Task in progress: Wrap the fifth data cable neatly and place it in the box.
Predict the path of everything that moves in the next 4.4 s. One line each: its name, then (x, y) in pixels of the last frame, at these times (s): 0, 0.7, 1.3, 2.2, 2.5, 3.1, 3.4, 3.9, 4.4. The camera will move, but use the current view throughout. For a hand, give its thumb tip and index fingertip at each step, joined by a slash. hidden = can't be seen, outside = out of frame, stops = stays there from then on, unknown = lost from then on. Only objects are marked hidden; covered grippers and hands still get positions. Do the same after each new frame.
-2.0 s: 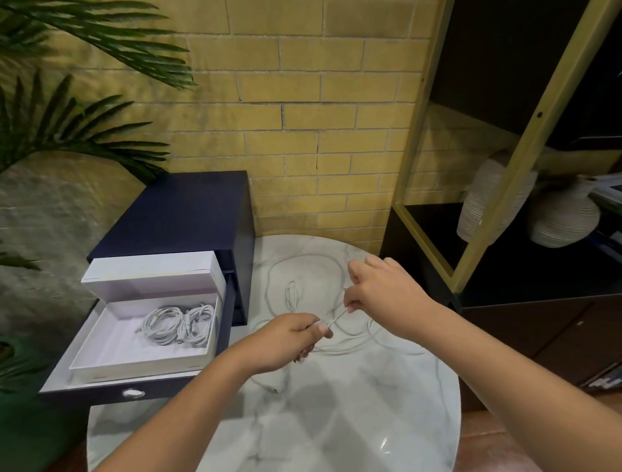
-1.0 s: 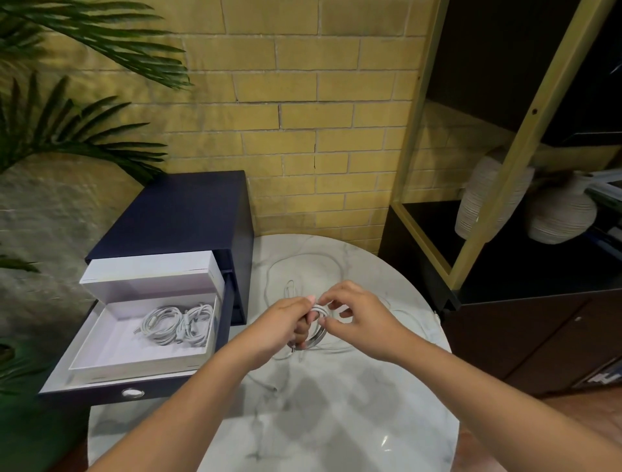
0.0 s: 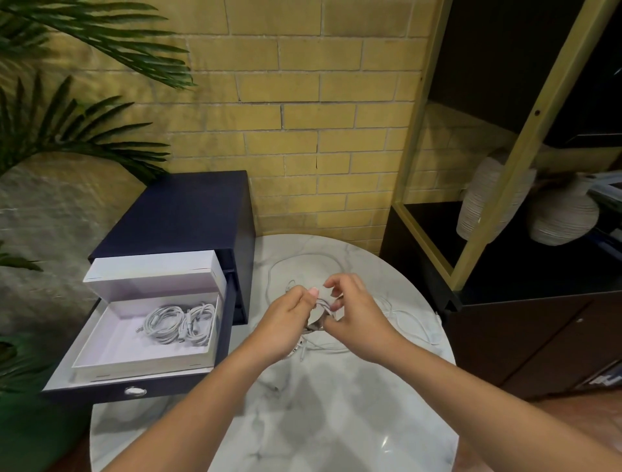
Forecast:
white data cable: (319, 315) (311, 317) (311, 317) (313, 316) (315, 310) (312, 309) (314, 307) (310, 304) (307, 308)
left hand: (315, 286)/(306, 311) (307, 288)/(301, 312) (316, 292)/(302, 315) (312, 279)/(310, 306) (314, 285)/(306, 311) (314, 288)/(307, 307) (315, 293)/(305, 310) (295, 276)/(298, 302) (309, 296)/(310, 298)
right hand: (323, 315)/(322, 287) (316, 314)/(315, 324) (326, 290)/(323, 297) (311, 308)/(314, 307) (306, 322)/(304, 297) (320, 309)/(321, 292) (327, 308)/(320, 295) (326, 308)/(327, 312) (314, 314)/(322, 303)

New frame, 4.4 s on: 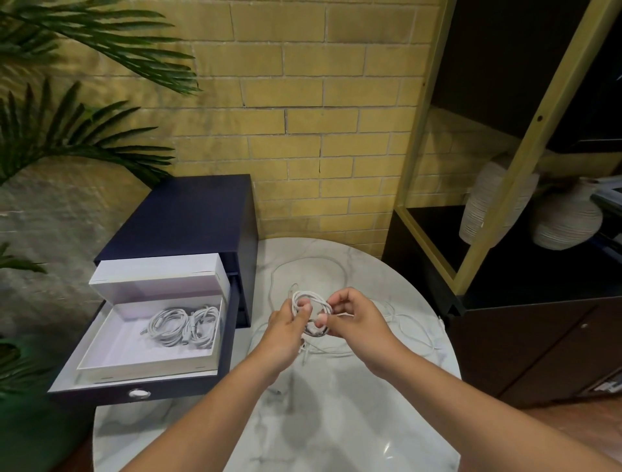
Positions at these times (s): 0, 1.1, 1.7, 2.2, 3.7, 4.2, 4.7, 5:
white data cable: (311, 311) (324, 316) (319, 317) (281, 323) (128, 337) (130, 340) (140, 335) (140, 332)
left hand: (312, 300)/(313, 302) (317, 315)/(324, 315) (309, 311)/(315, 320) (268, 291)/(275, 315) (118, 310)/(115, 323) (121, 307)/(121, 307) (139, 303)/(138, 305) (133, 314)/(141, 307)
right hand: (317, 317)/(326, 306) (329, 306)/(328, 303) (325, 303)/(320, 296) (285, 314)/(283, 304) (210, 337)/(202, 331) stops

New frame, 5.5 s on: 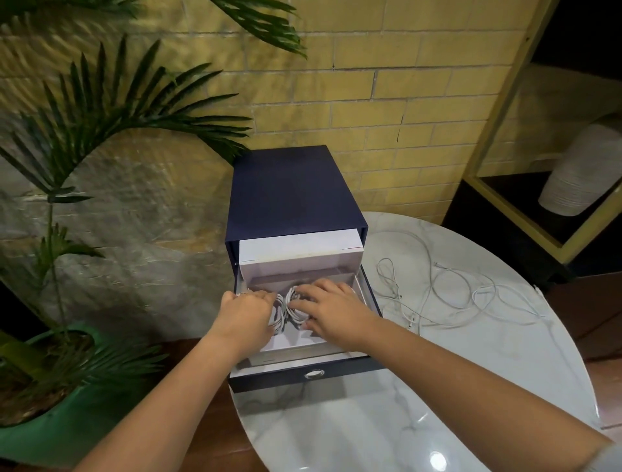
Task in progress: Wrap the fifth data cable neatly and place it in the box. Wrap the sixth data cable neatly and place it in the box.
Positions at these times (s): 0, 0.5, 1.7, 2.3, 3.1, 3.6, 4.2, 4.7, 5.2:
white data cable: (444, 323) (444, 323) (444, 323) (444, 323) (444, 323) (455, 318) (452, 228) (506, 206) (510, 232)
left hand: (274, 318)/(277, 290) (275, 318)/(278, 289) (281, 313)/(277, 305) (425, 307)/(424, 308) (403, 354)/(390, 352) (404, 363)/(367, 323) (416, 317)/(428, 312) (472, 243)/(491, 252) (482, 270)/(491, 260)
right hand: (302, 320)/(289, 297) (303, 318)/(289, 293) (305, 316)/(291, 292) (449, 297)/(442, 295) (467, 339)/(453, 321) (478, 327)/(474, 331) (519, 247)/(510, 249) (539, 218)/(528, 227) (544, 247)/(537, 257)

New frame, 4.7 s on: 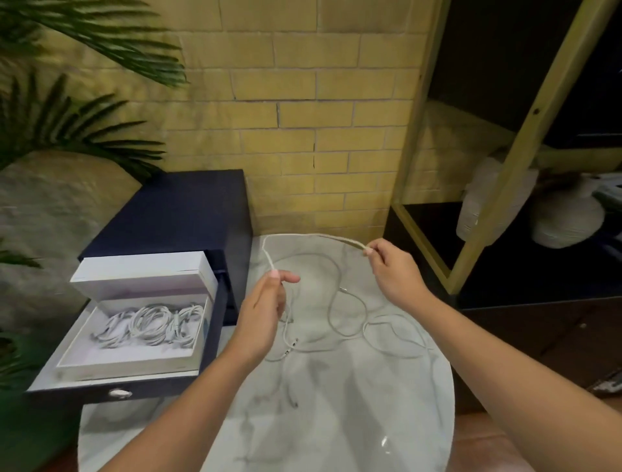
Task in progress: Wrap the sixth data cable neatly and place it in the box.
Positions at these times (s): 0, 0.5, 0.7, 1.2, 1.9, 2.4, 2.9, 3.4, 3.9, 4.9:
white data cable: (311, 235) (317, 259) (322, 271) (302, 316) (303, 299) (317, 284) (314, 295) (311, 291) (298, 282) (303, 295)
left hand: (270, 269)/(296, 279) (286, 296)/(303, 287) (282, 283)/(303, 296) (263, 233)/(281, 226) (270, 299)/(277, 306) (297, 309)/(311, 305) (304, 303)/(320, 317) (309, 280)/(320, 260) (298, 290)/(303, 256) (294, 285)/(316, 305)
right hand: (368, 247)/(363, 255) (373, 276)/(368, 286) (377, 281)/(373, 285) (350, 363)/(348, 367) (329, 298)/(333, 301) (355, 249)/(355, 257) (363, 251)/(363, 255) (322, 315)/(322, 329) (307, 329)/(304, 315) (342, 263)/(341, 267)

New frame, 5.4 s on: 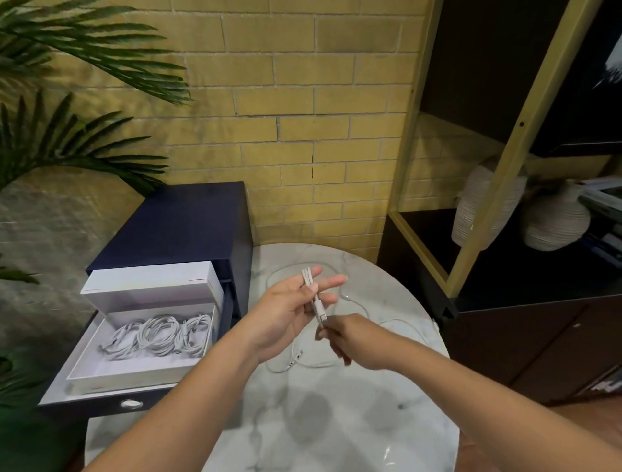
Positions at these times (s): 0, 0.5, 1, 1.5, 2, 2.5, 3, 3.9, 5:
white data cable: (314, 295) (285, 306) (306, 308) (318, 305) (314, 298) (298, 297) (309, 322) (324, 321) (329, 331)
left hand: (316, 286)/(323, 268) (285, 303)/(284, 275) (308, 306)/(308, 288) (323, 306)/(337, 309) (316, 279)/(338, 277) (303, 285)/(302, 264) (316, 310)/(318, 328) (334, 309)/(330, 322) (325, 314)/(329, 316)
right hand: (329, 328)/(323, 338) (323, 319)/(327, 319) (333, 286)/(334, 294) (340, 277)/(336, 278) (335, 298)/(324, 311) (321, 340)/(317, 343) (338, 299)/(335, 305) (329, 309)/(323, 291) (331, 313)/(322, 291)

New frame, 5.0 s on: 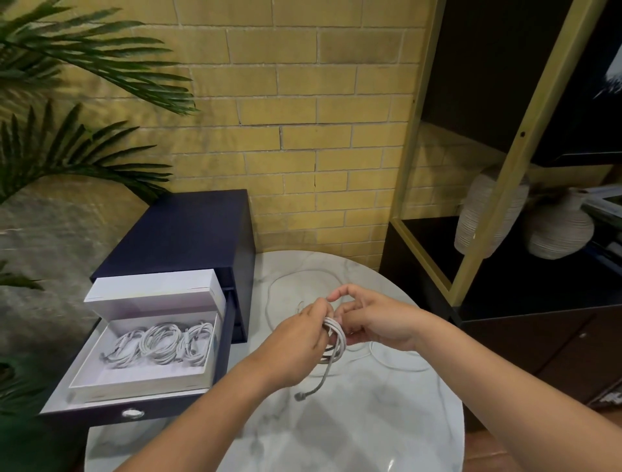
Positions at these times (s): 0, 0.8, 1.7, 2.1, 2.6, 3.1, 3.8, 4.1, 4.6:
white data cable: (331, 341) (330, 355) (325, 355) (314, 332) (320, 331) (328, 344) (321, 333) (321, 335) (328, 344)
left hand: (327, 323)/(331, 326) (335, 335)/(332, 338) (325, 328)/(334, 330) (305, 304)/(312, 308) (311, 305)/(325, 303) (324, 310)/(328, 318) (310, 303)/(314, 306) (313, 310)/(318, 311) (323, 316)/(328, 318)
right hand: (333, 322)/(324, 300) (345, 332)/(333, 325) (337, 301)/(339, 304) (328, 329)/(326, 311) (318, 330)/(330, 326) (331, 328)/(333, 317) (331, 315)/(328, 315) (329, 333)/(319, 323) (341, 323)/(329, 323)

